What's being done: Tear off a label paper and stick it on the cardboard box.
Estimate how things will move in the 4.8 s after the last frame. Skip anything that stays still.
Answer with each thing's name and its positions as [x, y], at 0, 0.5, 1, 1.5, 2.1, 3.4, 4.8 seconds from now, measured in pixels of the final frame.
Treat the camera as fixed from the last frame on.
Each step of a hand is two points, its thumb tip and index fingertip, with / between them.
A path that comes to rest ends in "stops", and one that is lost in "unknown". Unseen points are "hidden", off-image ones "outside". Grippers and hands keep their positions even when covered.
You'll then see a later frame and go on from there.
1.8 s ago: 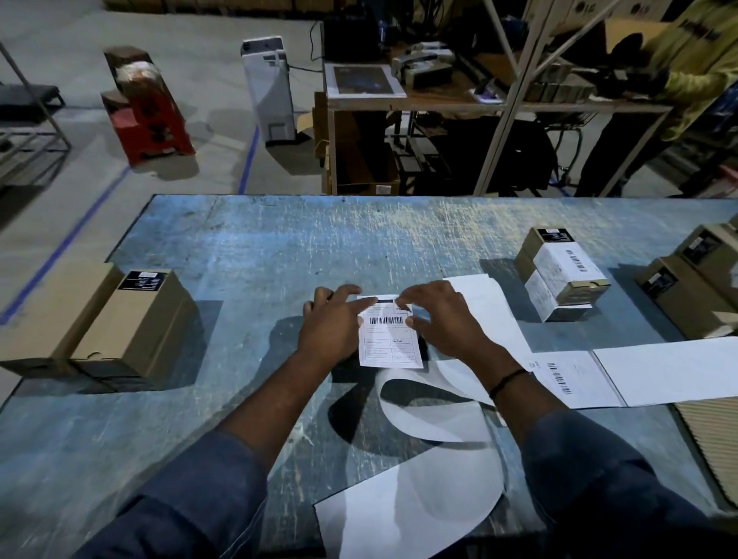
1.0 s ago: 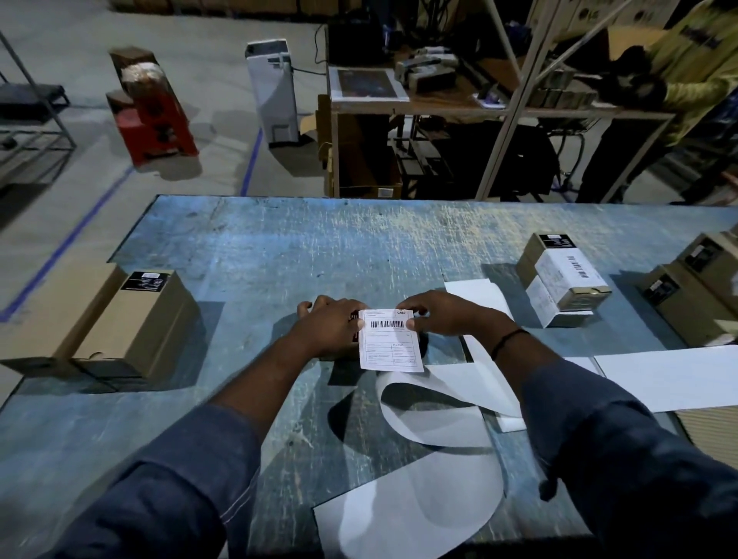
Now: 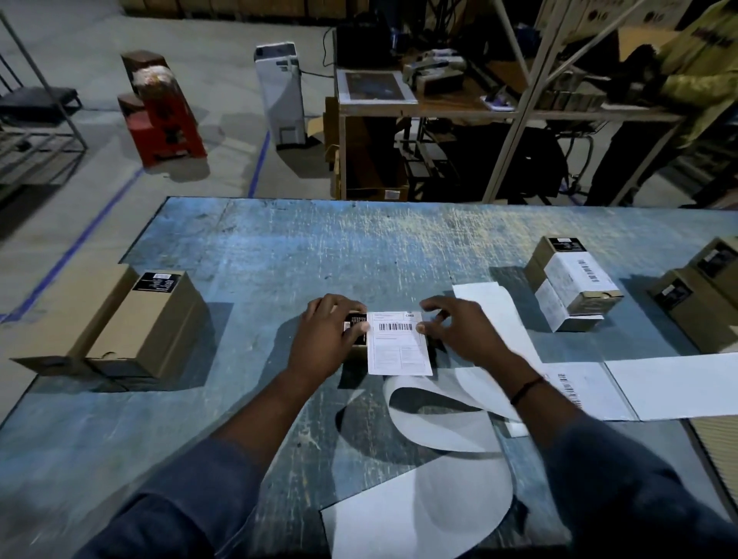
small brown cardboard box: [381, 334] [382, 330] [380, 316] [382, 315] [386, 314] [378, 313] [373, 313]
white barcode label: [397, 341] [396, 314] [391, 298] [390, 304] stops
left hand: [365, 324]/[364, 311] [359, 321]/[368, 312] [375, 323]/[375, 293] [369, 323]/[375, 296] [373, 297]/[375, 299] [358, 314]/[370, 297] [360, 312]/[361, 304]
right hand: [421, 327]/[422, 309] [435, 335]/[413, 313] [409, 312]/[400, 293] [415, 317]/[405, 298] [405, 289]/[403, 300] [414, 318]/[404, 295] [402, 325]/[414, 309]

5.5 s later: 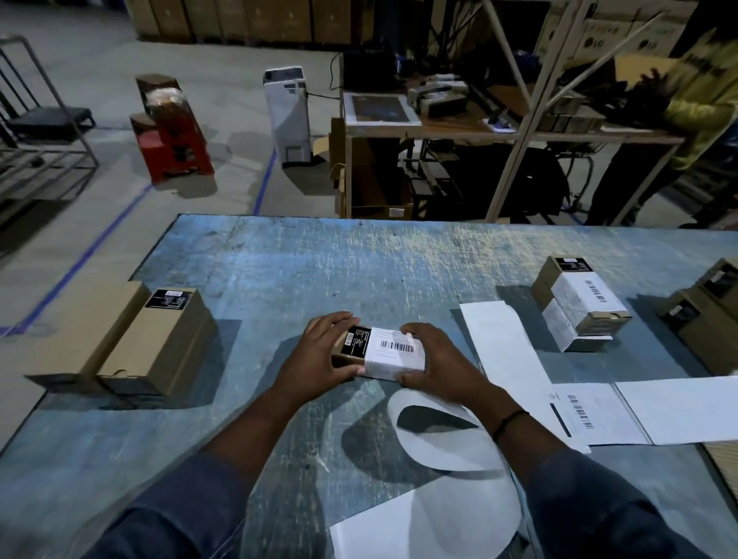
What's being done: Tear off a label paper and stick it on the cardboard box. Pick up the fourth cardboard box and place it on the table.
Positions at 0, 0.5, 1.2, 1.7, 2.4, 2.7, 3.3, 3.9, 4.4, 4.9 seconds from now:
small brown cardboard box: [377, 352] [396, 328] [603, 273] [598, 269] [602, 274] stops
white barcode label: [393, 352] [410, 333] [609, 279] [603, 276] [608, 280] stops
white barcode label: [596, 414] [596, 414] [596, 414] [596, 414] [595, 435] [589, 444] [602, 438] [616, 431] hidden hidden
long white label backing strip: [432, 409] [432, 409] [432, 409] [432, 409] [424, 446] [420, 450] [528, 409] [500, 400] [596, 380] [614, 378]
left hand: [365, 372]/[356, 321] [371, 349]/[367, 302] [440, 358]/[448, 353] [452, 361]/[451, 368] [412, 413]/[414, 390] [414, 409]/[419, 380] [511, 529]/[470, 482] [475, 363]/[480, 359] [502, 394]/[508, 388] [320, 358]/[326, 354]
right hand: [400, 379]/[403, 330] [409, 358]/[416, 307] [595, 294]/[630, 267] [589, 288]/[631, 267] [439, 429]/[443, 399] [437, 480]/[422, 416] [544, 396]/[556, 362] [482, 413]/[486, 367] [614, 401]/[652, 372] [359, 363]/[366, 330]

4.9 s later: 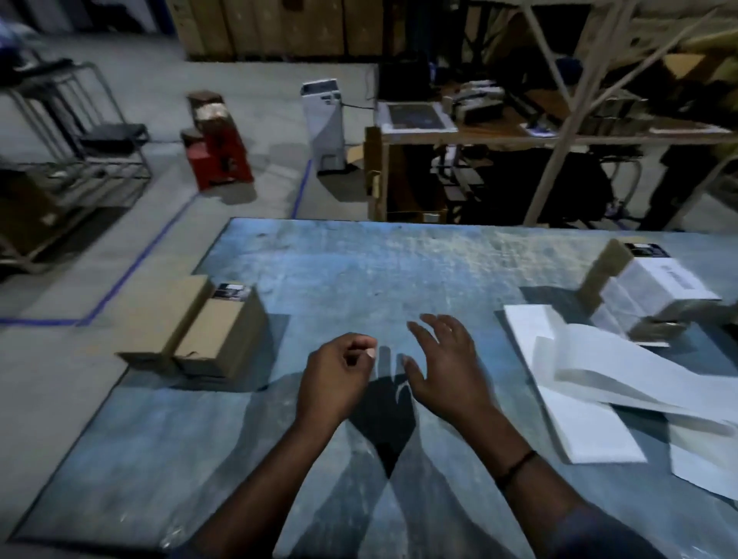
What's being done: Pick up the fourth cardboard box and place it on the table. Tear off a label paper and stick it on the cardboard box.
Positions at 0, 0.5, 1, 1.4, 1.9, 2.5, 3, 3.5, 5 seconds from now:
small brown cardboard box: [219, 326] [230, 323] [257, 322] [368, 346] [435, 382] [418, 369] [418, 378] [422, 369] [418, 368]
long white label backing strip: [646, 375] [646, 375] [646, 375] [646, 375] [646, 375] [646, 375] [646, 375] [722, 405] [459, 416]
left hand: [371, 349]/[377, 346] [204, 363]/[186, 366] [219, 356]/[201, 350] [323, 364]/[310, 353] [393, 374]/[381, 360] [450, 412]/[402, 346] [411, 397]/[420, 341] [422, 378]/[442, 332] [235, 404]/[283, 385]
right hand: [407, 356]/[413, 326] [239, 320]/[248, 295] [252, 303]/[269, 277] [374, 342]/[402, 325] [451, 394]/[481, 357] [451, 421]/[440, 424] [438, 403]/[441, 360] [575, 399]/[582, 344] [503, 473]/[506, 423]

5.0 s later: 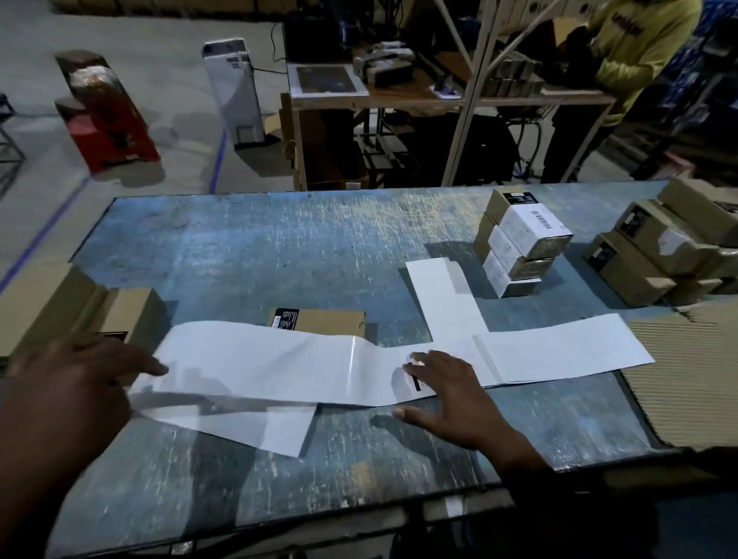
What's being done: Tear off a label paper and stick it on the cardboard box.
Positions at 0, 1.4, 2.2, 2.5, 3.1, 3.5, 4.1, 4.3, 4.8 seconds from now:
white barcode label: [444, 365] [419, 402] [413, 376] [411, 376] [411, 376] [408, 377] [405, 376] [405, 375] [398, 380]
long white label backing strip: [357, 369] [322, 434] [333, 428] [330, 430] [329, 427] [328, 425] [325, 419] [325, 417] [322, 409]
left hand: [101, 395]/[157, 367] [360, 391]/[360, 392] [364, 382]/[375, 384] [365, 381]/[370, 380] [367, 384]/[361, 348] [360, 385]/[365, 344] [374, 382]/[364, 325] [372, 381]/[361, 327] [344, 372]/[356, 363]
right hand: [398, 411]/[404, 368] [376, 396]/[379, 390] [385, 385]/[380, 392] [372, 394]/[376, 395] [373, 391]/[378, 384] [368, 385]/[380, 381] [380, 380]/[376, 385] [382, 380]/[378, 385] [409, 378]/[399, 385]

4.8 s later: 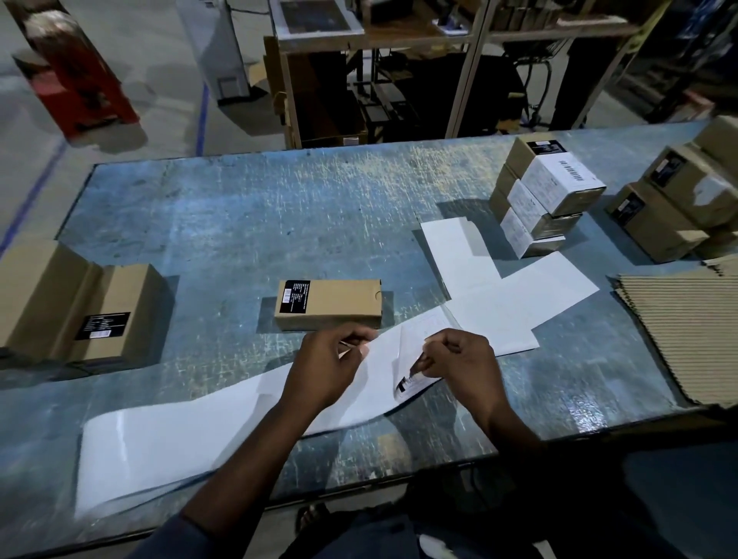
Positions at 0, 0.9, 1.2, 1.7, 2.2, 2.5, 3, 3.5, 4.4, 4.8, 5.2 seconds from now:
white barcode label: [421, 352] [473, 341] [488, 335] [425, 316] [383, 354] [383, 383] [376, 359] [356, 351] [345, 288] stops
long white label backing strip: [352, 392] [362, 369] [361, 368] [273, 397] stops
left hand: [364, 345]/[375, 336] [331, 350]/[346, 342] [323, 347]/[337, 341] [390, 319]/[404, 317] [360, 352]/[361, 313] [362, 362]/[361, 295] [335, 355]/[328, 299] [316, 331]/[315, 276] [308, 315]/[297, 268] [306, 316]/[303, 274] [307, 315]/[306, 278]
right hand: [432, 349]/[423, 357] [519, 324]/[510, 330] [544, 313]/[540, 318] [437, 334]/[432, 338] [427, 319]/[424, 298] [383, 343]/[383, 342] [394, 340]/[398, 342] [385, 331]/[385, 335] [369, 276]/[371, 279] stops

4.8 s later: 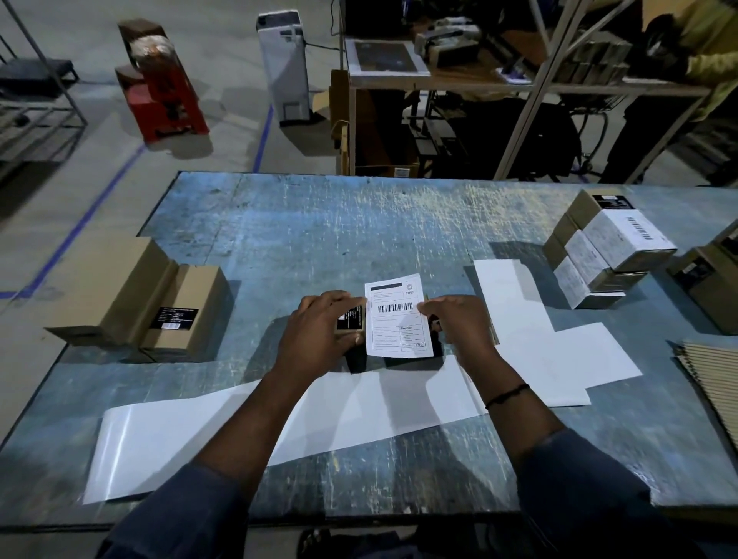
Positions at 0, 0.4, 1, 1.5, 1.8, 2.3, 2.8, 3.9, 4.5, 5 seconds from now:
small brown cardboard box: [379, 319] [380, 320] [380, 319] [383, 320] [384, 320] [384, 320] [384, 321] [385, 319] [382, 307] [386, 302]
white barcode label: [398, 316] [397, 316] [396, 321] [395, 323] [397, 328] [398, 327] [397, 328] [399, 301] [394, 298] [385, 289]
left hand: [357, 337]/[361, 296] [358, 336]/[363, 301] [360, 335]/[364, 306] [378, 315]/[367, 309] [381, 313]/[383, 289] [376, 312]/[373, 297] [375, 314]/[374, 297] [352, 308]/[377, 292] [370, 316]/[385, 292] [382, 296]/[385, 287]
right hand: [422, 308]/[426, 312] [418, 309]/[423, 313] [424, 308]/[430, 317] [418, 311]/[400, 296] [420, 315]/[393, 295] [411, 304]/[401, 298] [411, 308]/[402, 303] [414, 321]/[407, 292] [417, 319]/[403, 285] [396, 290]/[397, 282]

